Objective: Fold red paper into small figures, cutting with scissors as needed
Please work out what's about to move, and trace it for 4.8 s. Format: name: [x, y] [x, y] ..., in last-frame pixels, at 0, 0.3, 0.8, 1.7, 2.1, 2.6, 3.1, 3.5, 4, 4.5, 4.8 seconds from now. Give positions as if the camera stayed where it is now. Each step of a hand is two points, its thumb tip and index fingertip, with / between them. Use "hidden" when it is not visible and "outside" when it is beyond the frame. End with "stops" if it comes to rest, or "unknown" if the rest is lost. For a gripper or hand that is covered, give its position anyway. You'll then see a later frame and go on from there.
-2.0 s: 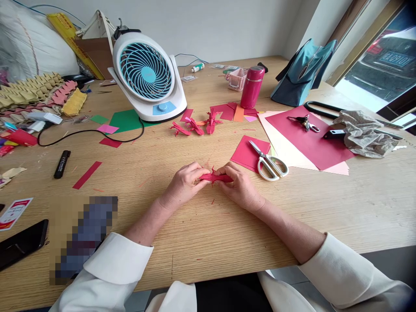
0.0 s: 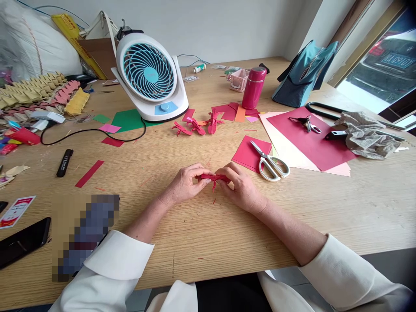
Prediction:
right hand: [220, 180]/[215, 178] [220, 180]/[216, 180] [222, 176]/[218, 173] [222, 179]/[217, 176] [222, 180]/[216, 177] [223, 180]/[217, 179] [225, 173]/[222, 173] [222, 173]/[222, 175] stops

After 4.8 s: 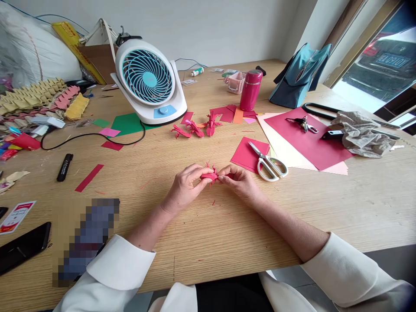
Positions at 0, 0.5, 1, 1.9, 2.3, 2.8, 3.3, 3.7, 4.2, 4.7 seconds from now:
right hand: [219, 176]/[220, 178] [215, 181]/[218, 182] [216, 181]/[216, 181] [216, 183]/[216, 183] [215, 182]/[220, 180] [215, 184]/[216, 177] [218, 185]/[214, 179] [217, 184]/[215, 179] [218, 177]/[217, 175] [215, 177]/[217, 179]

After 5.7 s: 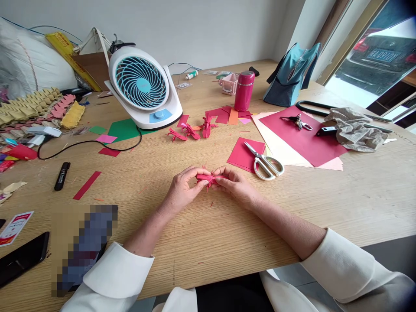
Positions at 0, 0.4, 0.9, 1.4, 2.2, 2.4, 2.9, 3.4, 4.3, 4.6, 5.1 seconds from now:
left hand: [207, 181]/[210, 176] [207, 182]/[212, 178] [206, 182]/[210, 177] [202, 177]/[208, 167] [207, 183]/[210, 180] [207, 183]/[209, 182] [207, 183]/[210, 182] [207, 184]/[211, 179] [208, 180]/[208, 183] stops
right hand: [215, 177]/[215, 175] [213, 179]/[213, 176] [216, 186]/[213, 180] [217, 186]/[214, 180] [215, 187]/[213, 183] [215, 188]/[212, 183] [214, 189]/[214, 182] [217, 187]/[216, 183] [215, 186]/[215, 184] [210, 182]/[214, 182] [211, 181]/[215, 182]

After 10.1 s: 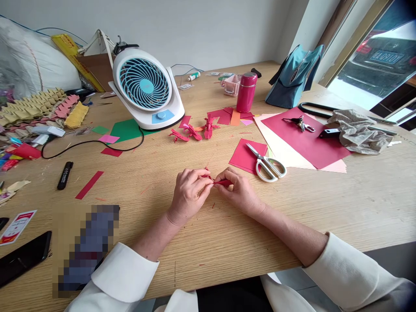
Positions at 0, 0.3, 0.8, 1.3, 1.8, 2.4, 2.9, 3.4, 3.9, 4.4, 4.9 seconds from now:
right hand: [218, 185]/[216, 185] [218, 185]/[215, 186] [217, 185]/[216, 186] [217, 177]/[220, 179] [214, 183]/[217, 183] [215, 183]/[218, 174] [214, 183]/[219, 183] [216, 182]/[218, 186] [215, 182]/[219, 187] [218, 184]/[212, 185] [218, 184]/[212, 185]

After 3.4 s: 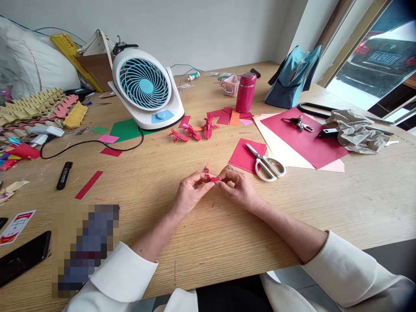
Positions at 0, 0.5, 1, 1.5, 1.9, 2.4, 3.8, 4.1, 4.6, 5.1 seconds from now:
left hand: [214, 183]/[214, 178] [214, 184]/[214, 181] [215, 185]/[212, 177] [213, 185]/[212, 178] [211, 185]/[212, 178] [210, 185]/[213, 178] [212, 178]/[204, 179] [215, 186]/[211, 188] [210, 187]/[211, 191] [213, 183]/[211, 184]

